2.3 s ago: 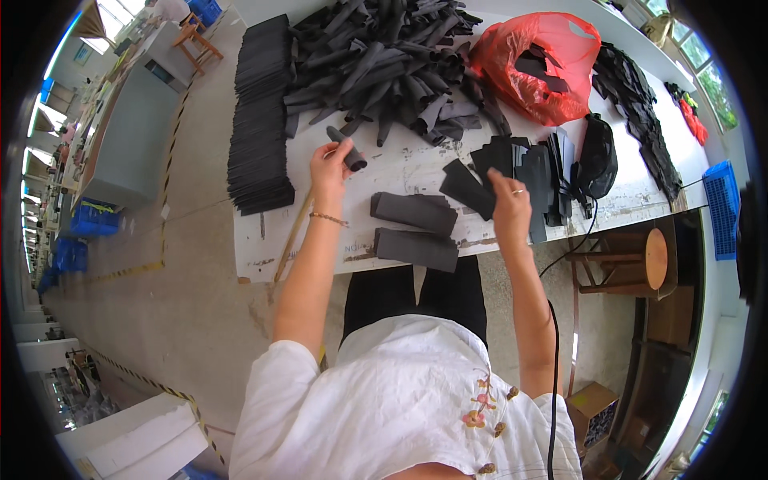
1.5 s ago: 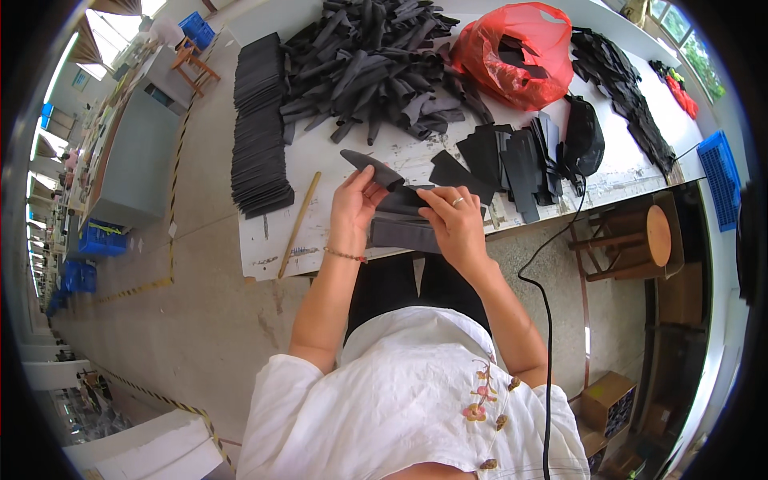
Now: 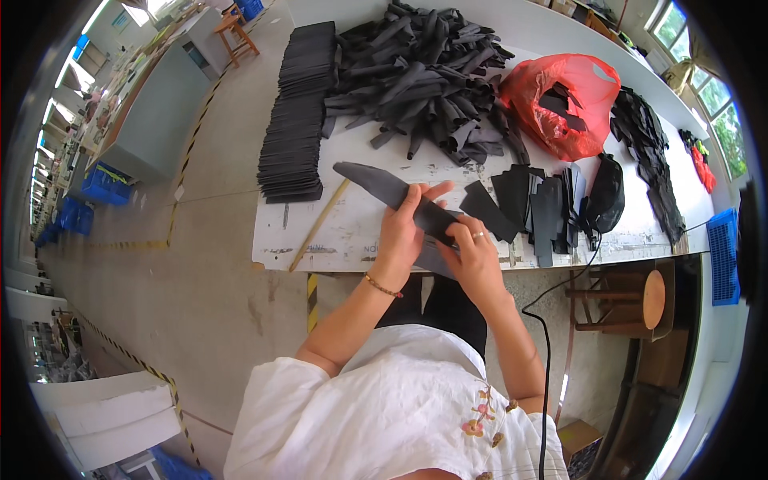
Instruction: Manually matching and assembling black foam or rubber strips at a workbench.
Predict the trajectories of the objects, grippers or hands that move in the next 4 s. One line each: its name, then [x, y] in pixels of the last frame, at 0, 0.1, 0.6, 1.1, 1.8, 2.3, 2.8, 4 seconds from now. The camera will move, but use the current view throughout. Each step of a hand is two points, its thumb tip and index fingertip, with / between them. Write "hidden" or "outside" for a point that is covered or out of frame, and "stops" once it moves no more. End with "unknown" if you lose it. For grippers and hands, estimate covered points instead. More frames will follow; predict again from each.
dark grey fabric sleeve: [396, 196] [398, 195] [405, 192] [411, 203] [406, 201] [408, 204] [410, 205] [431, 217]
left hand: [417, 187]/[429, 191] [420, 187]/[433, 191] [417, 174]/[432, 182] [403, 175]/[421, 172] [405, 186]/[425, 182] [403, 187]/[426, 184] [395, 180]/[417, 175] [404, 199]/[405, 207]
right hand: [443, 244]/[451, 232] [447, 248]/[455, 239] [458, 253]/[464, 250] [449, 243]/[454, 238] [446, 235]/[450, 231] [444, 236]/[449, 232] [461, 222]/[461, 216] [470, 230]/[467, 226]

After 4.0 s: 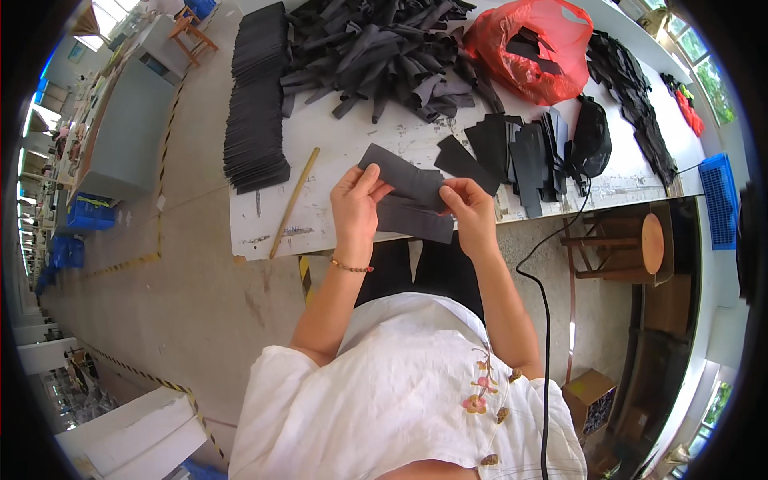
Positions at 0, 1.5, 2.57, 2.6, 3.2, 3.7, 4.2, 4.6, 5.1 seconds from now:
dark grey fabric sleeve: [403, 178] [408, 222] [418, 210] stops
dark grey fabric sleeve: hidden hidden hidden hidden hidden [412, 108] [395, 132] [392, 128] [393, 120]
flat black insert strip: hidden hidden hidden hidden hidden [468, 153] [443, 172] [442, 153] [445, 150]
left hand: [372, 163]/[375, 172] [400, 213]/[393, 189] [417, 196]/[407, 169] [417, 196]/[407, 169] [422, 89]/[411, 93] [407, 112]/[408, 120] [392, 128]/[394, 129] [396, 126]/[402, 121] [399, 120]/[405, 120]
right hand: [447, 187]/[444, 182] [445, 224]/[450, 216] [426, 204]/[441, 175] [436, 197]/[448, 172] [468, 190]/[467, 176] [469, 179]/[484, 172] [458, 194]/[461, 167] [468, 171]/[461, 151] [470, 166]/[463, 147]

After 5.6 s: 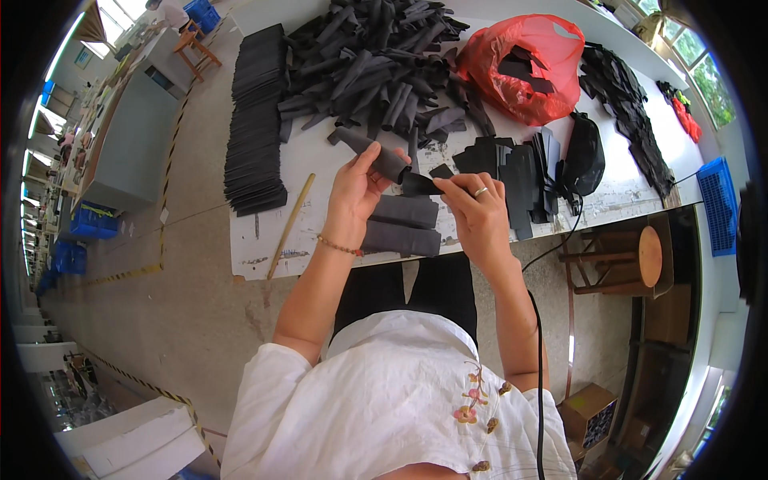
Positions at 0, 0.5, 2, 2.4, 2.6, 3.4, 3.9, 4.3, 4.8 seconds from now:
dark grey fabric sleeve: [373, 154] [375, 158] [360, 176] [361, 179] [361, 180] [365, 174] [387, 176] [393, 196] [402, 194]
left hand: [377, 143]/[386, 147] [378, 150]/[388, 147] [369, 158]/[389, 146] [373, 165]/[391, 152] [374, 166]/[393, 153] [358, 157]/[381, 143] [337, 168]/[352, 166] [351, 177]/[360, 176] [365, 191]/[362, 178]
right hand: [448, 198]/[441, 182] [456, 192]/[449, 173] [421, 212]/[427, 204] [417, 211]/[421, 203] [418, 208]/[419, 201] [419, 179]/[416, 177] [434, 192]/[438, 184] [432, 224]/[426, 215] [451, 198]/[444, 195]

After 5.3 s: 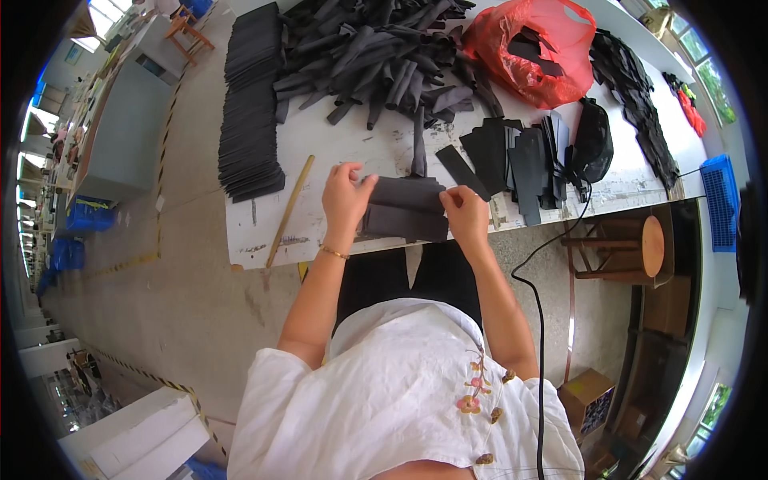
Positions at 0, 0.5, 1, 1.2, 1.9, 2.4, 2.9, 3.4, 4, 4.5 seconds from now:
dark grey fabric sleeve: [419, 143] [425, 140] [396, 136] [384, 144] [384, 147] [386, 155] [385, 160] [353, 169] [344, 173] [351, 179]
flat black insert strip: hidden hidden [482, 146] [477, 151] [415, 177] [418, 175] [420, 172] hidden hidden hidden
narrow black strip: [461, 172] [457, 156] [459, 168] [460, 194] stops
left hand: [371, 174]/[362, 171] [417, 129]/[415, 132] [388, 141]/[394, 142] [378, 146]/[388, 143] [380, 143]/[388, 140] [381, 144]/[393, 144] [384, 150]/[393, 149] [394, 164]/[386, 147] [396, 163]/[414, 168] [394, 164]/[411, 164]
right hand: [447, 192]/[451, 194] [453, 180]/[463, 173] [461, 182]/[461, 180] [484, 166]/[491, 151] [435, 196]/[431, 175] [442, 194]/[434, 179] [450, 193]/[438, 173] [416, 203]/[422, 177] [407, 214]/[413, 198] [424, 209]/[426, 199]

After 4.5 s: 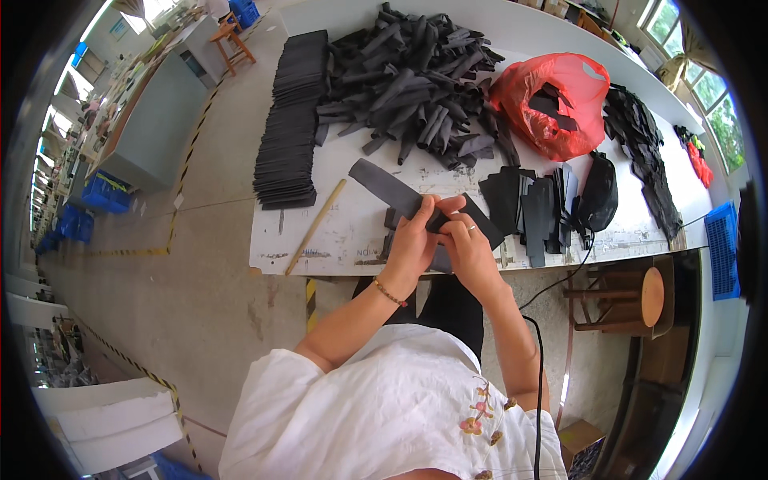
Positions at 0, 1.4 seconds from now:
left hand: [425, 195]/[439, 197] [392, 181]/[419, 172]
right hand: [444, 239]/[448, 229] [452, 220]/[454, 219]

